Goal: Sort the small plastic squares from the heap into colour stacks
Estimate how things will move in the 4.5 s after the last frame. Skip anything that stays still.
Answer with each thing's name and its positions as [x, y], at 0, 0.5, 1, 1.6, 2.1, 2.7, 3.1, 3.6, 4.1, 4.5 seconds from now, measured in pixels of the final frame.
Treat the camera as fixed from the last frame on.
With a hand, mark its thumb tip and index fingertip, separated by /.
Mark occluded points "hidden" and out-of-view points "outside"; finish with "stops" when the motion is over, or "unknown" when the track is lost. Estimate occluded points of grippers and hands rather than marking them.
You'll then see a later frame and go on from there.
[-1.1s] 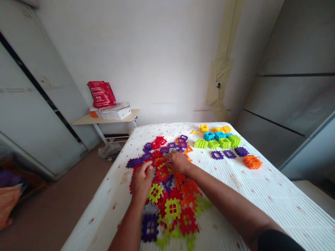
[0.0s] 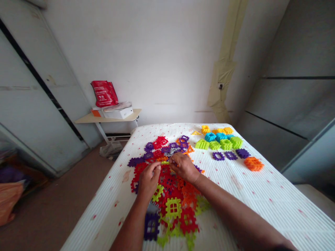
lime green square frame tile: [165, 163] [165, 168] [166, 170] [167, 171] [222, 144] [231, 139] [232, 139] [238, 140] stops
lime green window square tile: [157, 192] [157, 192] [157, 192] [157, 192] [157, 192] [157, 192] [157, 192] [157, 192] [157, 191] [158, 185]
left hand: [159, 167]/[161, 163] [161, 168]/[160, 163] [161, 168]/[158, 161] [162, 169]/[158, 161] [158, 166]/[155, 160] [156, 166]/[153, 162] [156, 166]/[153, 162] [154, 165]/[151, 161] [156, 198]/[157, 186] [157, 192]/[157, 177]
right hand: [172, 162]/[171, 165] [171, 176]/[169, 178] [170, 176]/[168, 169] [170, 178]/[168, 169] [220, 148]/[216, 138] [232, 143]/[225, 136] [232, 143]/[225, 136] [229, 151]/[221, 150] [215, 179]/[210, 180] [214, 178]/[212, 182]

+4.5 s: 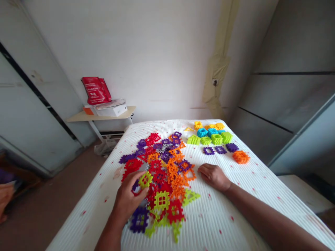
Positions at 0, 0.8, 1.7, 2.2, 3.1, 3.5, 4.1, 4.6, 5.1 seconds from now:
lime green window square tile: [146, 180] [190, 165] [190, 168] [216, 137] [205, 138] stops
lime green window square tile: [162, 200] [162, 200] [162, 200] [162, 200] [162, 200] [162, 200] [161, 193] [179, 165] [175, 165]
left hand: [146, 187]/[146, 172] [186, 171]/[192, 154] [184, 166]/[177, 156] [176, 162]/[167, 152] [170, 162]/[162, 151] [148, 157]/[143, 150] [155, 159]/[154, 154] [171, 166]/[172, 159] [170, 164]/[167, 156]
right hand: [202, 171]/[200, 175] [196, 167]/[196, 165] [189, 177]/[189, 166] [207, 145]/[209, 143] [206, 141]/[207, 140] [190, 164]/[188, 165] [167, 201]/[172, 201] [187, 160]/[187, 172] [179, 174]/[181, 164]

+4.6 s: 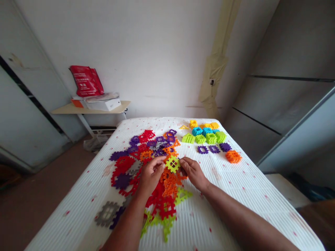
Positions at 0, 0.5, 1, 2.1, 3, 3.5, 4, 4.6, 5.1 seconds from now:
lime green window square tile: [173, 164] [169, 164] [172, 163] [201, 138] [201, 137] [201, 137] hidden hidden hidden
lime green triangle tile: [182, 195] [182, 195] [182, 195] [182, 195] [184, 194] [190, 173] [192, 135] [188, 136] [188, 135]
left hand: [164, 164]/[165, 158] [163, 162]/[161, 155] [165, 163]/[160, 154] [161, 161]/[157, 153] [161, 162]/[158, 153] [163, 162]/[160, 155] [160, 162]/[158, 155] stops
right hand: [181, 159]/[180, 171] [172, 173]/[174, 163] [175, 169]/[176, 159] [200, 139]/[203, 138] [188, 204]/[181, 195] [193, 177]/[189, 171] [195, 138]/[193, 134] [192, 138]/[190, 134] [192, 137]/[190, 133]

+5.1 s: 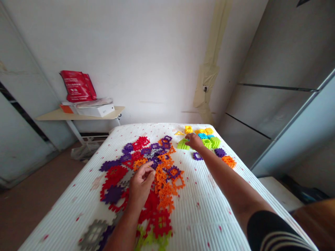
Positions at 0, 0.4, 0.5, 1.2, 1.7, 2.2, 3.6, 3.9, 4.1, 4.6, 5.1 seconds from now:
lime green triangle tile: [163, 243] [163, 243] [163, 243] [149, 199] [154, 182] [154, 179] [159, 171] [162, 168] [173, 148] [185, 140] [184, 141]
red window square tile: [162, 222] [162, 222] [162, 222] [144, 190] [142, 189] [142, 189] hidden hidden hidden hidden hidden
left hand: [154, 171]/[152, 164] [146, 168]/[145, 162] [141, 167]/[140, 161] [132, 166]/[131, 160] [129, 167]/[128, 160] [131, 167]/[129, 161] [154, 171]/[150, 164] [156, 171]/[152, 164] [153, 169]/[149, 163] stops
right hand: [187, 143]/[186, 139] [173, 184]/[171, 186] [167, 213]/[165, 212] [154, 202]/[153, 199] [167, 166]/[166, 168] [152, 200]/[153, 195] [166, 172]/[165, 174] [171, 167]/[169, 170] [180, 151]/[178, 151] [190, 141]/[187, 141] [190, 141]/[187, 141]

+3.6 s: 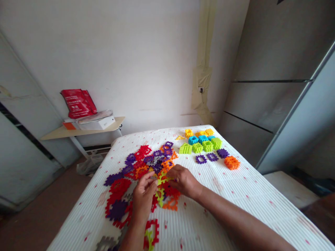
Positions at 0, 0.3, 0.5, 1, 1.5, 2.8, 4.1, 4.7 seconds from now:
lime green triangle tile: [162, 179] [165, 176] [175, 154] [186, 144] [185, 146] stops
lime green triangle tile: [160, 197] [160, 197] [160, 197] [160, 197] [160, 197] [160, 197] [158, 197] [159, 178]
left hand: [157, 180]/[153, 173] [159, 180]/[155, 173] [157, 178]/[152, 172] [156, 179]/[152, 174] [155, 179]/[152, 173] [154, 179]/[151, 173] [150, 180]/[151, 175] [153, 181]/[153, 176]
right hand: [170, 180]/[169, 181] [174, 174]/[172, 177] [182, 157]/[180, 156] [191, 144]/[188, 145] [191, 145]/[188, 145] [191, 147]/[187, 142] [161, 204]/[154, 188] [167, 182]/[160, 171]

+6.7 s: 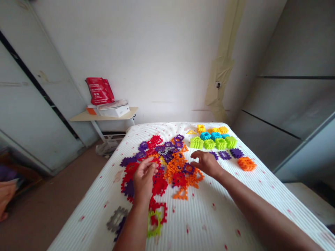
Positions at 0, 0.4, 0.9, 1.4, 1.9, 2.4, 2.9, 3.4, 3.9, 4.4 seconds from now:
lime green square frame tile: [154, 223] [154, 223] [154, 223] [153, 215] [180, 173] [186, 167] [188, 167] [189, 167] [189, 169] [193, 170]
left hand: [154, 163]/[152, 158] [135, 166]/[133, 160] [152, 243]/[152, 224] [145, 229]/[152, 224] [175, 174]/[173, 171] [182, 166]/[176, 162] [187, 169]/[181, 163] [190, 170]/[185, 167] [178, 168]/[176, 165] [178, 168]/[176, 165]
right hand: [193, 162]/[191, 158] [190, 184]/[189, 167] [177, 179]/[175, 168] [178, 180]/[175, 173] [196, 168]/[192, 169] [199, 169]/[200, 164] [189, 177]/[190, 166] [195, 171]/[195, 164] [205, 171]/[197, 164] [196, 175]/[190, 163]

